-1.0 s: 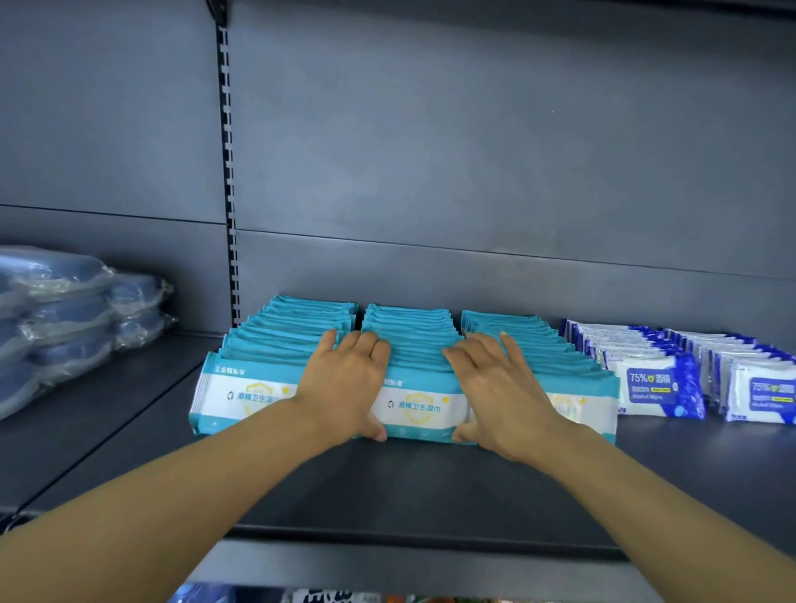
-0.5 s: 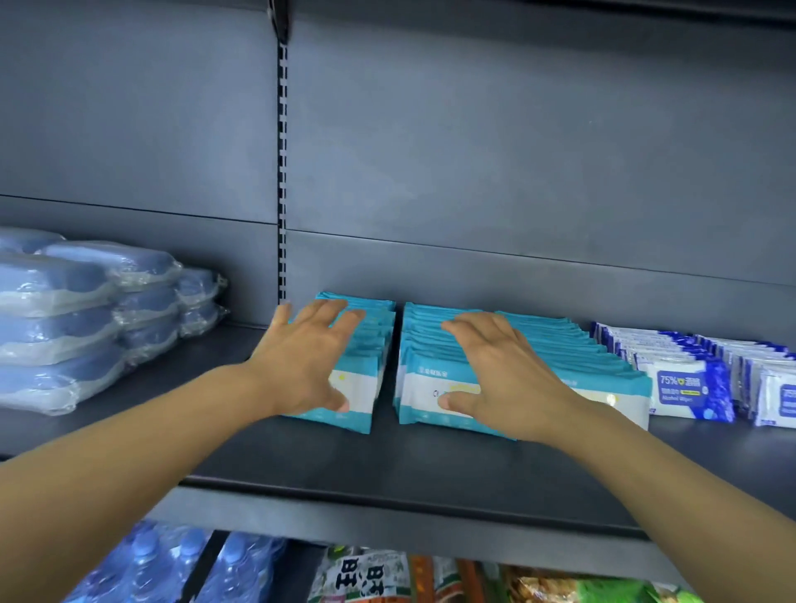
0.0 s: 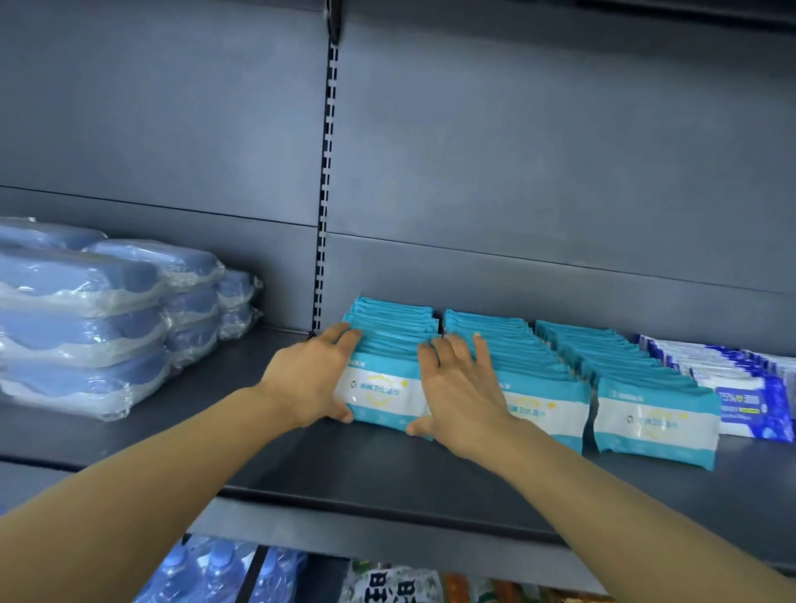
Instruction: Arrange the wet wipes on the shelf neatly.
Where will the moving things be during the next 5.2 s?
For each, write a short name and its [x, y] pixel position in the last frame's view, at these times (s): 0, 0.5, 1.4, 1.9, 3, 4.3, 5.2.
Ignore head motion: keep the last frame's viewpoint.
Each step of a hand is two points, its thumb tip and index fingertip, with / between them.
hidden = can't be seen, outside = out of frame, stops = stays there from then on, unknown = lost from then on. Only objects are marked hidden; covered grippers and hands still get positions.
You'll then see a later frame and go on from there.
left hand: [356, 415]/[363, 323] [356, 412]/[361, 324] [371, 420]/[371, 331] [353, 305]/[365, 325] [355, 293]/[366, 309] [350, 412]/[359, 329] [391, 413]/[406, 333]
right hand: [401, 417]/[419, 333] [409, 403]/[417, 341] [443, 327]/[426, 332] [460, 327]/[446, 323] [451, 318]/[441, 314] [414, 411]/[406, 335] [513, 429]/[512, 344]

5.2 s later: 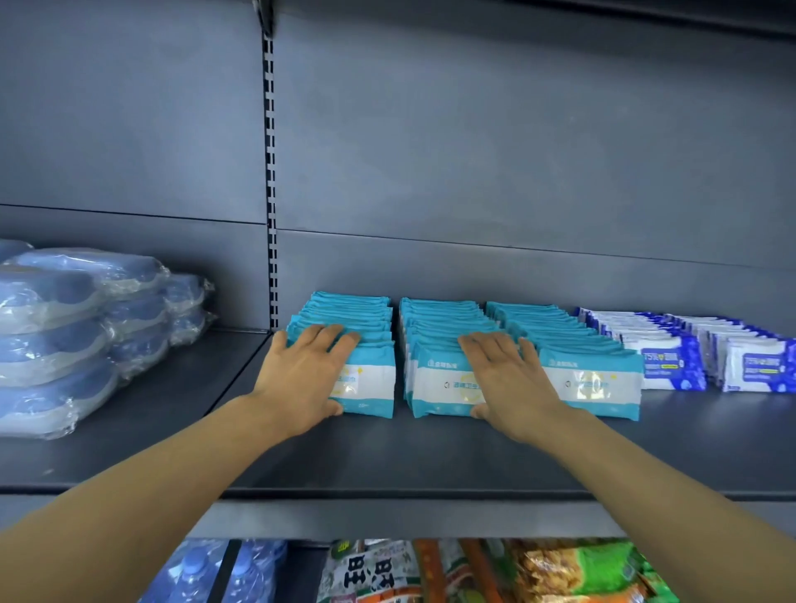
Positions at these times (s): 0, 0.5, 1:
left hand: [349, 400]/[358, 323] [473, 401]/[473, 320] [470, 403]/[468, 327]
right hand: [464, 403]/[459, 325] [581, 399]/[590, 329] [576, 399]/[578, 331]

